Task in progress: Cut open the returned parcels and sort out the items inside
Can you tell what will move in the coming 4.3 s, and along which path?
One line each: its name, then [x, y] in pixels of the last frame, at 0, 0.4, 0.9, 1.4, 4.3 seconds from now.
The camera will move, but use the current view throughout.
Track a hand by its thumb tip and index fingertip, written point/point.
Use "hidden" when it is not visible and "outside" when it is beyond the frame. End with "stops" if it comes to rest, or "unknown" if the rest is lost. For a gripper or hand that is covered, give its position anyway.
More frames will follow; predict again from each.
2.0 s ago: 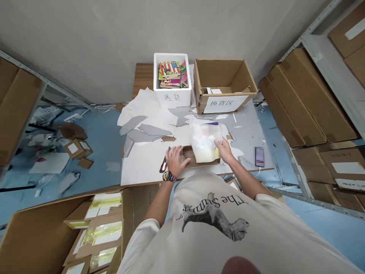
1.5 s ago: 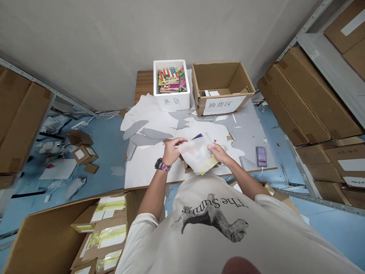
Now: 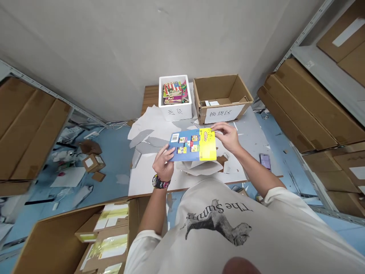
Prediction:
translucent white wrapping bag: [202, 167] [202, 167] [202, 167] [202, 167] [302, 175]
colorful yellow-topped flat pack: [193, 145] [193, 143] [194, 139] [186, 138] [235, 99]
opened shallow cardboard box: [210, 162] [210, 162] [210, 162] [210, 162] [282, 172]
left hand: [174, 156]/[172, 158] [178, 152]/[176, 149] [180, 156]/[178, 149] [175, 148]/[176, 147] unknown
right hand: [211, 133]/[211, 132] [209, 134]/[209, 135] [209, 131]/[208, 131] [197, 131]/[200, 132] [313, 195]/[311, 199]

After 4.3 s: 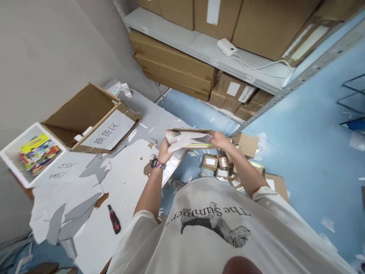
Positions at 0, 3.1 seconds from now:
right hand: [209, 142]/[211, 144] outside

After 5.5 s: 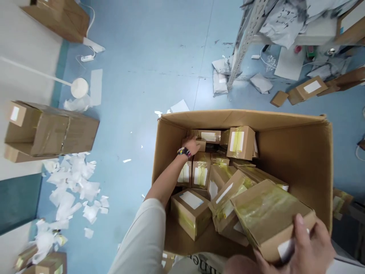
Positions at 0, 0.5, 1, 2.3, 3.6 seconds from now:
yellow-taped labeled parcel: [274, 219] [266, 217] [259, 216] [266, 211] [312, 217]
small brown taped parcel: [198, 145] [195, 146] [203, 136] hidden hidden
yellow-taped cardboard parcel: hidden hidden hidden [195, 172] [291, 266]
left hand: [199, 147]/[198, 140] [196, 145]/[195, 137] [202, 147]/[193, 133] [197, 162]/[190, 155] outside/[280, 227]

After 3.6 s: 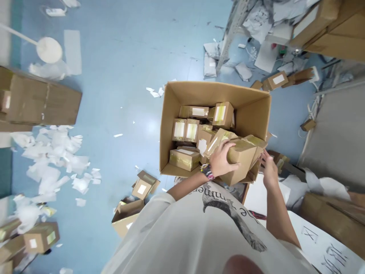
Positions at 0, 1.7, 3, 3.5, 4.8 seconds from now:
yellow-taped cardboard parcel: [238, 160] [224, 161] [228, 159] [229, 155] [231, 154]
taped parcel with blue-edged label: [184, 158] [186, 143] hidden [217, 175] [222, 172]
left hand: [239, 166]/[236, 144] [181, 146]/[175, 135] unknown
right hand: [269, 158]/[266, 149] [222, 169]/[241, 154] [227, 171]/[243, 157] [215, 185]/[233, 164] [220, 193]/[226, 175]

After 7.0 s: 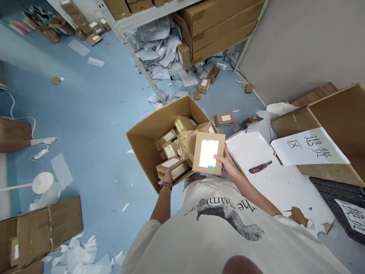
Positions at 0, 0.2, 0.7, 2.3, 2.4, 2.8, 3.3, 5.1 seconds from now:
yellow-taped cardboard parcel: [190, 143] [190, 143] [190, 143] [190, 143] [190, 143] [190, 143] [190, 143] [259, 141]
taped parcel with blue-edged label: [208, 153] [208, 156] [229, 150] [254, 140] [254, 140] [255, 141] [272, 145] [290, 157]
black plastic crate: [343, 207] [343, 207] [343, 207] hidden outside outside stops
red and black utility knife: [260, 167] [260, 167] [260, 167] [260, 167] [260, 167] [260, 167] [267, 175] [285, 191]
left hand: [172, 167]/[166, 165] [171, 167]/[164, 165] [224, 165]/[216, 140] [247, 149]/[250, 135] [247, 149]/[250, 136] [248, 150]/[251, 137] [263, 154]/[268, 141] [254, 148]/[253, 128]
right hand: [215, 155]/[219, 140] [214, 158]/[220, 142] [241, 153]/[236, 145] unknown

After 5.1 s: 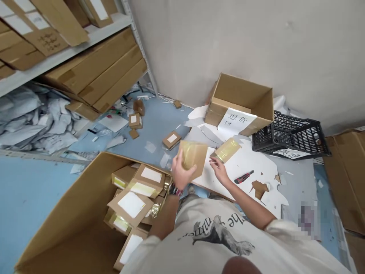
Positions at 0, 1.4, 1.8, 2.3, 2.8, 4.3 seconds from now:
yellow-taped labeled parcel: [148, 180] [136, 185] [186, 133] [204, 126] [210, 129] [210, 129]
yellow-taped cardboard parcel: [193, 158] [216, 139] stops
taped parcel with blue-edged label: [227, 150] [227, 150] [227, 150] [227, 150] [227, 150] [236, 154]
left hand: [193, 167]/[180, 151] [139, 188]/[117, 189] [197, 134]/[197, 123] [215, 132]/[213, 122] [223, 151]/[222, 144] [228, 159]/[223, 153]
right hand: [210, 163]/[208, 159] [176, 179]/[172, 176] [212, 176]/[210, 172] [236, 186]/[234, 183] [249, 188]/[247, 186] [266, 179]/[262, 174]

